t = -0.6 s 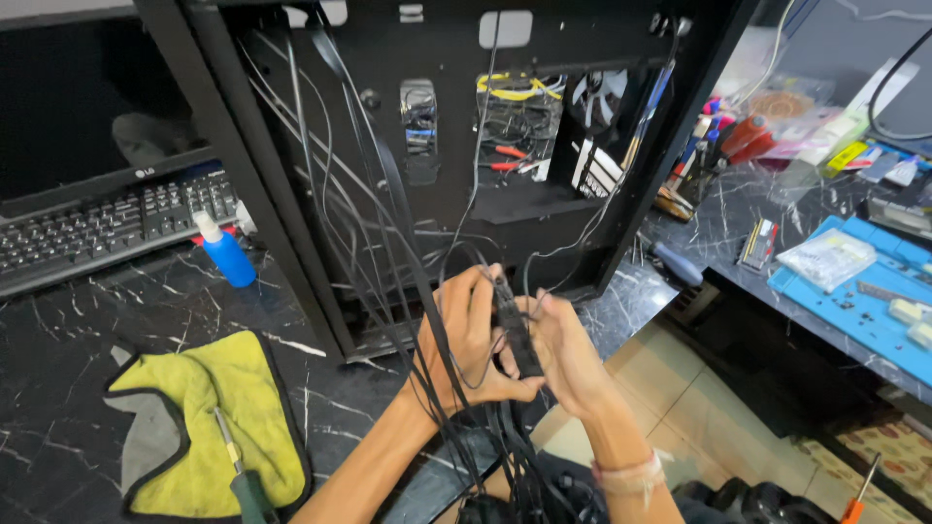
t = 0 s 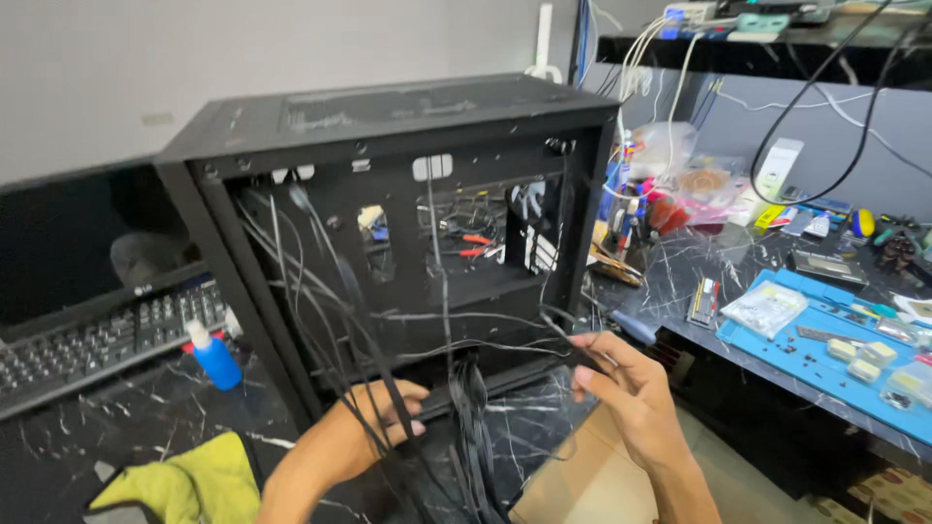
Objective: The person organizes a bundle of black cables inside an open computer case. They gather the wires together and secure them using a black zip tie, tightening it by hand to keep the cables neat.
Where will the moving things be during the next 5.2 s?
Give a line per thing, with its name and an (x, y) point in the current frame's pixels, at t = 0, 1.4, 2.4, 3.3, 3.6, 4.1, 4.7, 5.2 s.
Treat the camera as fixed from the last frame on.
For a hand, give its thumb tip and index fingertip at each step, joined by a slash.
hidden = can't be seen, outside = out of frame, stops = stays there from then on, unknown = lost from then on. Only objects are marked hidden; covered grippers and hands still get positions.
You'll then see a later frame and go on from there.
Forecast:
bundle of black cables: (382, 390) (424, 341) (424, 341) (424, 341) (424, 341) (424, 341) (421, 398) (402, 410)
small black fan hub: (585, 357) (509, 183) (503, 169) (501, 186) (507, 250) (515, 330) (522, 399) hidden
left hand: (422, 426)/(427, 397) (468, 225)/(476, 212) (469, 170)/(464, 155) (465, 175)/(466, 153) (472, 192)/(470, 152) (507, 384)/(506, 347) (502, 436)/(495, 427) (448, 493)/(465, 462)
right hand: (578, 372)/(571, 347) (543, 192)/(559, 172) (532, 159)/(546, 111) (524, 171)/(530, 132) (509, 196)/(528, 128) (530, 371)/(527, 362) (546, 414)/(546, 398) (462, 415)/(466, 361)

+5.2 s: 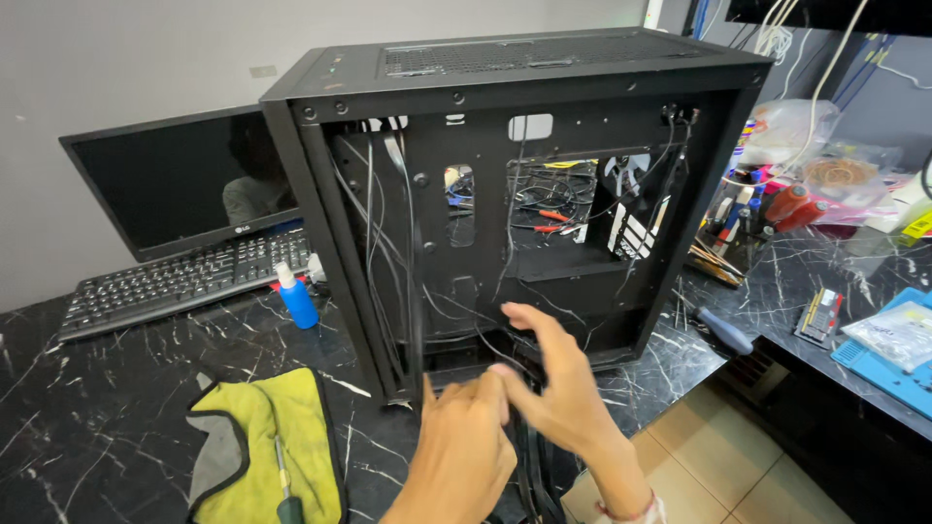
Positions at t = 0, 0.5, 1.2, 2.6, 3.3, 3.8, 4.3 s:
bundle of black cables: (444, 357) (446, 318) (402, 298) (358, 287) (343, 280) (333, 277) (322, 271)
left hand: (478, 442)/(498, 415) (441, 313)/(457, 312) (437, 284)/(466, 294) (405, 260)/(435, 268) (380, 268)/(419, 254) (386, 283)/(408, 260) (388, 270)/(406, 262)
right hand: (499, 367)/(509, 311) (514, 334)/(523, 358) (495, 310)/(504, 264) (461, 307)/(474, 342) (396, 310)/(397, 274) (405, 278)/(397, 273) (411, 280)/(407, 285)

